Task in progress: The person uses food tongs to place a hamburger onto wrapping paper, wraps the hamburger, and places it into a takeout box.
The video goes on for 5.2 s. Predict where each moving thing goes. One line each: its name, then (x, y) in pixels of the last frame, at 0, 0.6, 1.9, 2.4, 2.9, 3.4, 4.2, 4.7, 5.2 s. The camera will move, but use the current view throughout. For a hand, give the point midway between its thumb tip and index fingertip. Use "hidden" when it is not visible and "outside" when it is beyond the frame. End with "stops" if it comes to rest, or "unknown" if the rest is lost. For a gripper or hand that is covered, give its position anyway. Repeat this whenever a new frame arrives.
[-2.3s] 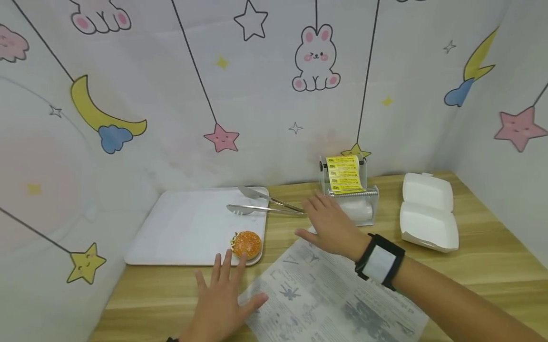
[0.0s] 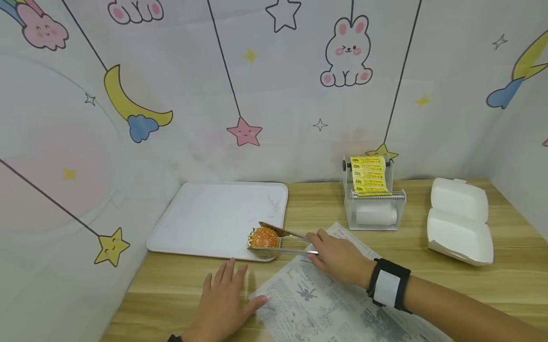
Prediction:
metal food tongs: (290, 243) (300, 238) (387, 298) (383, 240) (324, 209) (310, 219) (225, 220) (227, 227) (229, 227)
sesame bun hamburger: (264, 240) (271, 232) (350, 288) stops
left hand: (253, 278) (255, 277) (263, 271) (277, 239) (303, 207) (298, 201) (226, 204) (227, 214) (246, 188)
right hand: (302, 246) (315, 242) (408, 302) (394, 252) (336, 225) (323, 245) (425, 238) (424, 244) (403, 276)

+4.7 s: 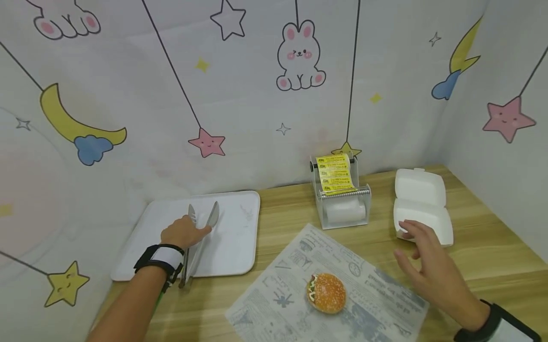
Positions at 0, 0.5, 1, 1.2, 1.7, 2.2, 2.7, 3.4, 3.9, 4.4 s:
newsprint-pattern wrapping paper: (324, 298) (324, 298) (324, 298) (324, 298) (323, 297) (322, 294) (326, 308) (333, 310) stops
left hand: (197, 229) (214, 199) (294, 236) (300, 240) (301, 244) (306, 232) (318, 268) (316, 317) stops
right hand: (390, 235) (373, 270) (367, 310) (368, 310) (367, 310) (366, 311) (368, 311) (369, 312) (358, 334) outside

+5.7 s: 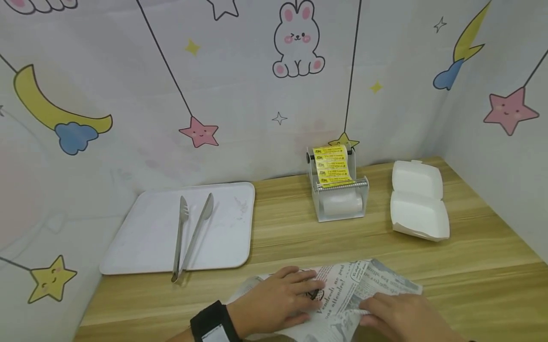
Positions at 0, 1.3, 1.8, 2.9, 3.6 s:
newsprint-pattern wrapping paper: (330, 303) (326, 294) stops
left hand: (311, 310) (314, 285) (308, 267) (308, 272) (319, 286)
right hand: (351, 314) (353, 278) (348, 267) (324, 286) (325, 285)

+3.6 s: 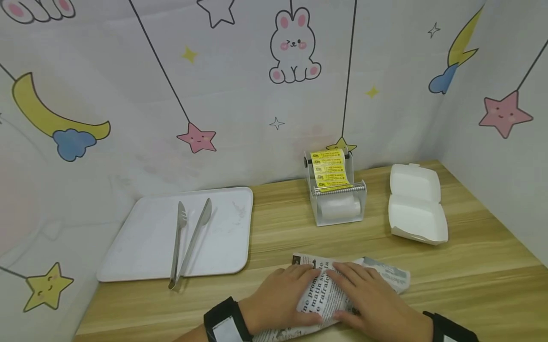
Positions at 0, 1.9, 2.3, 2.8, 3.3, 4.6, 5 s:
newsprint-pattern wrapping paper: (323, 297) (332, 296) (332, 290) (331, 291) (331, 290) (322, 297) (320, 297)
right hand: (323, 290) (384, 253) (389, 247) (363, 272) unknown

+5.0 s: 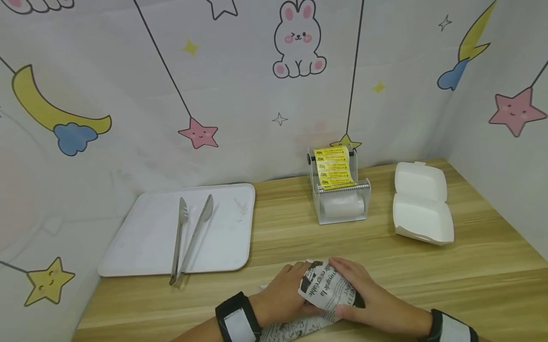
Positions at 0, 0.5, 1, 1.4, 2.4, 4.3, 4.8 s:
newsprint-pattern wrapping paper: (322, 296) (322, 297) (320, 298) (317, 300) (303, 300) (320, 291) (332, 290)
left hand: (321, 291) (318, 288) (313, 282) (304, 287) (255, 283) unknown
right hand: (326, 279) (325, 278) (321, 286) (322, 286) (321, 287) (321, 284) (322, 293)

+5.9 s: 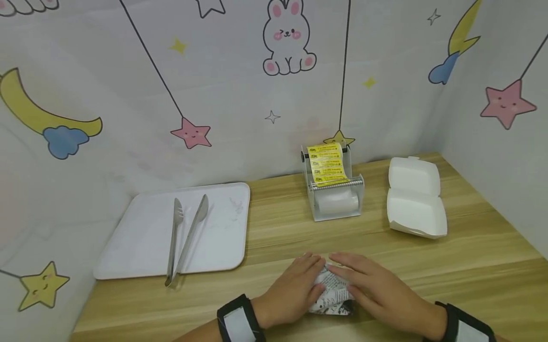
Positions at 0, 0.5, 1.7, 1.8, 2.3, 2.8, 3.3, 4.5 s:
left hand: (318, 270) (319, 272) (321, 280) stops
right hand: (331, 274) (331, 280) (331, 281) (332, 279) (349, 212) (341, 195) (342, 203) (317, 191)

